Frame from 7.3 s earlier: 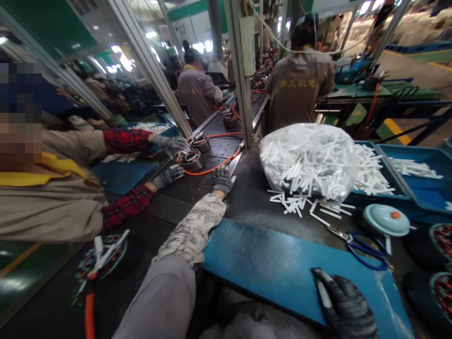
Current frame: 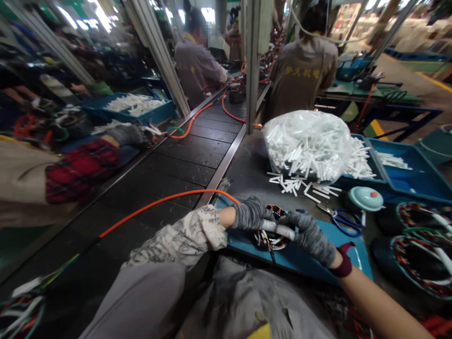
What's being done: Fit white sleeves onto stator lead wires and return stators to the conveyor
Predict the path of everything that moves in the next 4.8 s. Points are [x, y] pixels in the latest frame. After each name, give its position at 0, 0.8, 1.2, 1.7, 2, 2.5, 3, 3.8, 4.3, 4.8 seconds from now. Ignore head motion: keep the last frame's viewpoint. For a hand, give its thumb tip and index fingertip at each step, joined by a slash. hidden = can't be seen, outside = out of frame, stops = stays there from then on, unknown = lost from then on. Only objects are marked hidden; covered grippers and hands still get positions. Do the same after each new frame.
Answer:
stator with orange cable: [272, 229] [280, 228] [273, 217] [272, 217] [274, 220] stops
white sleeve: hidden hidden hidden [314, 232] [316, 233] [291, 220] [299, 226] stops
white sleeve: hidden hidden hidden hidden hidden hidden hidden [318, 246] [315, 246] [292, 239]
left hand: [275, 231]/[272, 227] [258, 254]/[285, 219] [279, 238]/[276, 202] [259, 233]/[263, 221] [263, 239]/[268, 227] [271, 242]/[272, 226] [270, 239]/[276, 229] unknown
right hand: [276, 230]/[275, 228] [293, 259]/[293, 250] [304, 203]/[305, 201] [317, 238]/[319, 228] [320, 233]/[316, 229] [288, 225]/[279, 222] [321, 192]/[320, 192] [316, 249]/[311, 242] [312, 249]/[305, 240] [291, 232]/[283, 251]

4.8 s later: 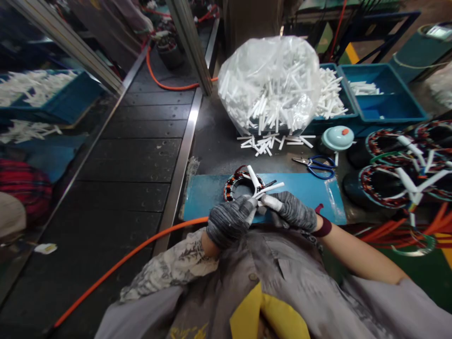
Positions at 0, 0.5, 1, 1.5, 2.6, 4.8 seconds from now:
stator with orange cable: [244, 191] [245, 189] [228, 191] [146, 174] [10, 223] [10, 223]
clear plastic bag of white sleeves: [268, 87] [268, 87] [268, 87] [268, 87] [266, 90] [268, 99]
white sleeve: [274, 186] [275, 187] [249, 193] [153, 152] hidden hidden
white sleeve: [267, 202] [272, 200] [245, 205] [156, 161] hidden hidden
left hand: [251, 207]/[253, 199] [255, 207]/[252, 194] [234, 215]/[228, 201] [152, 181]/[140, 173] [238, 178]/[239, 171] unknown
right hand: [263, 196]/[260, 214] [301, 191]/[296, 195] [297, 198]/[292, 197] [304, 201]/[288, 198] [260, 116]/[261, 93] [306, 104]/[319, 89]

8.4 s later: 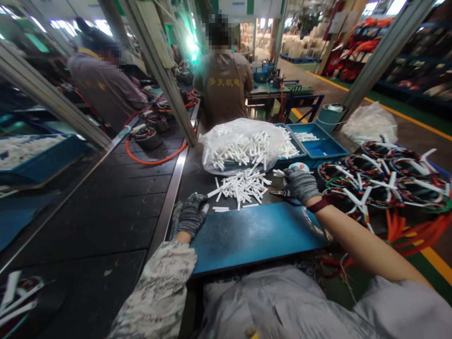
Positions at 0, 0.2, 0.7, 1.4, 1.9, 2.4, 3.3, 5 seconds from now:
left hand: [206, 204]/[208, 199] [206, 204]/[208, 199] [206, 204]/[207, 199] [206, 204]/[207, 199] [205, 204]/[207, 198] [211, 207]/[215, 196] [177, 174]/[167, 166] unknown
right hand: [285, 177]/[284, 172] [278, 169]/[275, 165] [278, 171]/[274, 168] [271, 185]/[270, 180] [275, 179]/[271, 173] [263, 194]/[261, 187] [270, 235]/[260, 228] [270, 233]/[262, 228]

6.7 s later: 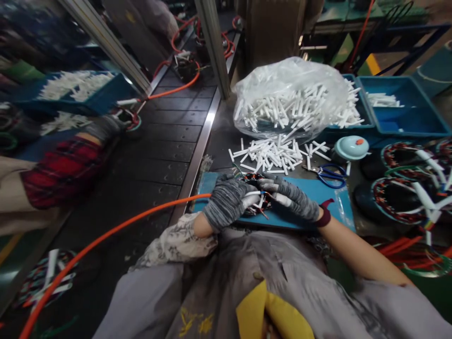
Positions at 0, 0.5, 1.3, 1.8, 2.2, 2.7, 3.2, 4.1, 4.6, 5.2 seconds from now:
stator with orange cable: [251, 194] [250, 197] [253, 197] [250, 194] [243, 191] [242, 191] [241, 189] [241, 188] [241, 191] [242, 193]
white sleeve: hidden hidden hidden hidden hidden [285, 190] [282, 191] [263, 191] [270, 187] [270, 188]
left hand: [257, 195]/[257, 191] [244, 194]/[244, 191] [269, 196]/[261, 194] [243, 206]/[248, 185] [256, 207]/[247, 181] [236, 211]/[241, 202] [235, 213]/[243, 201] [240, 210]/[251, 201] [235, 209]/[250, 205] [236, 208]/[255, 201]
right hand: [275, 198]/[261, 186] [258, 194]/[250, 190] [268, 190]/[268, 185] [275, 176]/[271, 170] [277, 174]/[276, 173] [281, 193]/[278, 189] [280, 192]/[276, 187] [269, 181]/[261, 178] [288, 171]/[290, 172] [279, 206]/[274, 200]

